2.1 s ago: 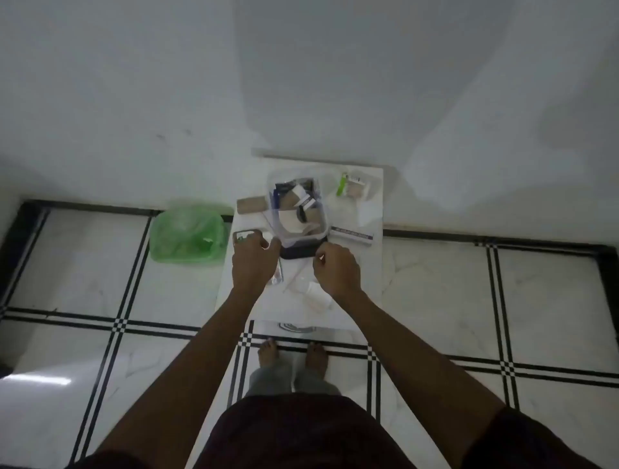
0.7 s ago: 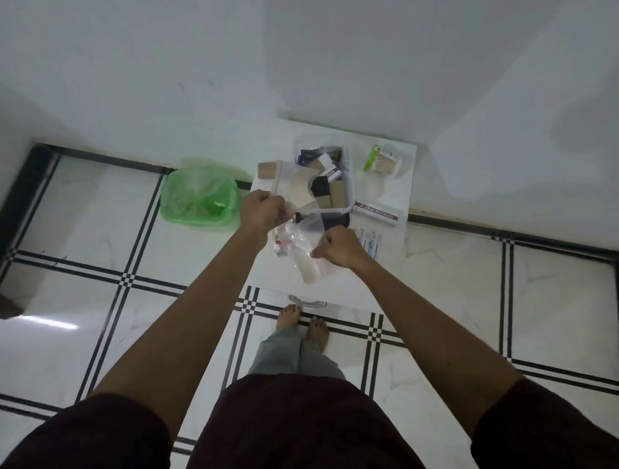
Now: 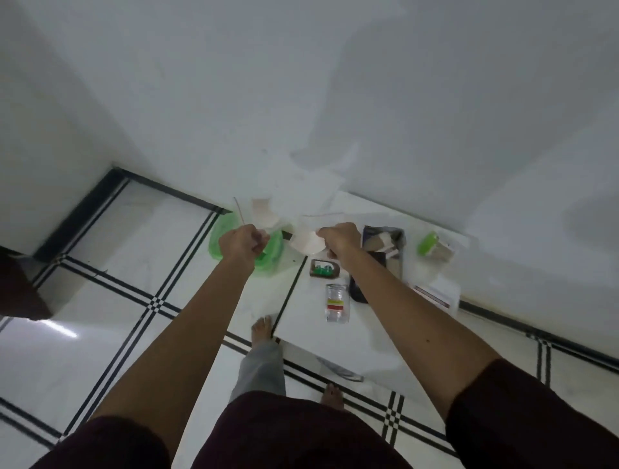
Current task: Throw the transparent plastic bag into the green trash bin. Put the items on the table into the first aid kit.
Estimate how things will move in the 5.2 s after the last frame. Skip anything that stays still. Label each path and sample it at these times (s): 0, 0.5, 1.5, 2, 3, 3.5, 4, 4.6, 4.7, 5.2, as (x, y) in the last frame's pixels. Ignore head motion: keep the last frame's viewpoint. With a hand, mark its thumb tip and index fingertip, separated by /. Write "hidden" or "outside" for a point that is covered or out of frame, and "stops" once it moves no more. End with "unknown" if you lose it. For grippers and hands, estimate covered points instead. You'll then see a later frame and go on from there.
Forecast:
transparent plastic bag: (259, 214) (227, 209) hidden hidden hidden hidden hidden hidden hidden hidden
transparent plastic bag: (308, 238) (251, 223) hidden hidden hidden hidden hidden hidden hidden hidden
tan bandage roll: (334, 235) (334, 235) (334, 235) (334, 235) (334, 235) (341, 237) (344, 203) (393, 233) (393, 235) (385, 230)
green-lidded cotton swab jar: (436, 249) (436, 249) (436, 249) (436, 249) (436, 249) (431, 239) (437, 233) (387, 251) (385, 250) (392, 246)
left hand: (260, 237)/(260, 232) (221, 225)/(221, 223) (263, 197)/(265, 190) (370, 252)/(374, 242) (346, 233)/(353, 217) (333, 241)/(337, 233) (342, 215)/(341, 200) (394, 232)/(388, 230) (395, 230)/(384, 233) (365, 223)/(366, 219)
right hand: (317, 233)/(324, 238) (254, 224)/(260, 226) (284, 205)/(288, 201) (404, 247)/(405, 239) (446, 258)/(447, 237) (440, 261)/(441, 239) (432, 250)/(446, 231) (392, 254)/(394, 250) (394, 254)/(392, 249) (412, 248)/(421, 234)

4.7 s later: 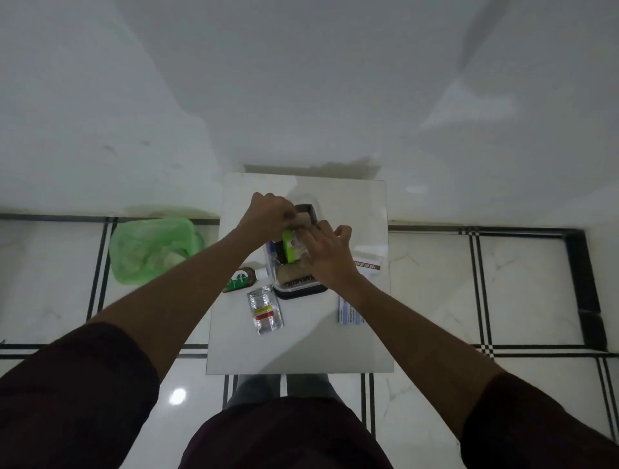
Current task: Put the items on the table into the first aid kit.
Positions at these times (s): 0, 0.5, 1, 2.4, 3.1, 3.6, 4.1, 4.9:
tan bandage roll: (300, 219) (281, 230) stops
brown antiseptic bottle with green label: (242, 278) (242, 278) (248, 279) (312, 272) hidden hidden (309, 273) (309, 273)
long white ointment box: (368, 263) (359, 263) (349, 262) (356, 252) (266, 257) (256, 270) (257, 286) (257, 286)
silver pill blister pack: (265, 309) (265, 309) (265, 309) (265, 309) (265, 309) (266, 311) (259, 311) (288, 261)
strip of adhesive bandages: (349, 311) (349, 311) (349, 311) (349, 311) (349, 311) (349, 311) (348, 305) (351, 296)
left hand: (299, 215)/(290, 219) (258, 225)/(258, 218) (243, 295)/(244, 272) (302, 278)/(299, 270) (255, 305)/(239, 288) (272, 317)/(248, 301) (252, 316)/(248, 310) (275, 268)/(275, 268)
right hand: (306, 245)/(303, 238) (323, 234)/(328, 213) (365, 273)/(355, 251) (360, 253)/(359, 234) (271, 254)/(279, 252) (282, 257)/(279, 242) (345, 294)/(364, 287) (337, 309)/(359, 296)

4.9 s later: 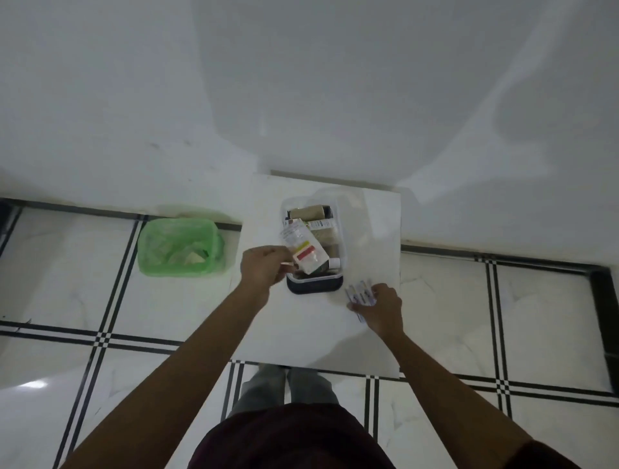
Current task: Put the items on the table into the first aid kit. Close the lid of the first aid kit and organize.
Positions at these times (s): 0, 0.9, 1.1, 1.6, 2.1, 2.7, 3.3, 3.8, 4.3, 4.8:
silver pill blister pack: (305, 247) (314, 259) (314, 259) hidden hidden hidden hidden hidden hidden hidden
strip of adhesive bandages: (361, 296) (359, 254) (319, 256) (313, 259) (299, 261) (299, 261) hidden hidden hidden hidden
clear plastic first aid box: (311, 241) (311, 241) (311, 241) (311, 241) (292, 242) (295, 243) (308, 245) (310, 252) (308, 242) (308, 244)
black lid with first aid label: (315, 285) (315, 285) (315, 285) (315, 285) (327, 257) (339, 245) (311, 239) (310, 248) (307, 237) (308, 238)
left hand: (291, 254)/(291, 254) (275, 242)/(276, 247) (287, 247)/(280, 246) (289, 249)/(289, 246) (260, 257)/(268, 250) (263, 257)/(272, 246) (274, 237)/(280, 235) (284, 237)/(279, 235) (281, 230)/(280, 226) (289, 237)/(284, 239)
right hand: (346, 306)/(369, 297) (355, 262)/(357, 255) (320, 268)/(320, 263) (319, 258)/(325, 242) (333, 263)/(346, 270) (342, 251)/(349, 249) (275, 254)/(281, 244) (333, 243)/(341, 248) (338, 231)/(341, 239) (338, 238)/(338, 247)

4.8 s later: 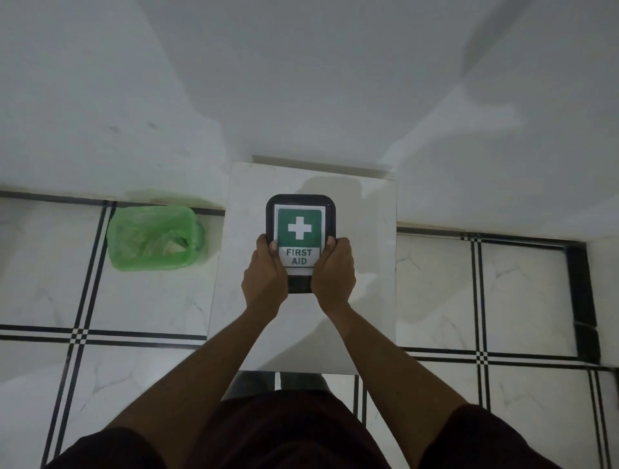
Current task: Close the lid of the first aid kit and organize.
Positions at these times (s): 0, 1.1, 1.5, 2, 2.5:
left hand: (278, 243)/(272, 240) (294, 235)/(280, 215) (269, 194)/(280, 217) (272, 193)/(272, 226) (283, 222)/(270, 196)
right hand: (332, 239)/(332, 247) (333, 197)/(333, 215) (330, 196)/(321, 210) (331, 198)/(326, 213) (327, 221)/(344, 204)

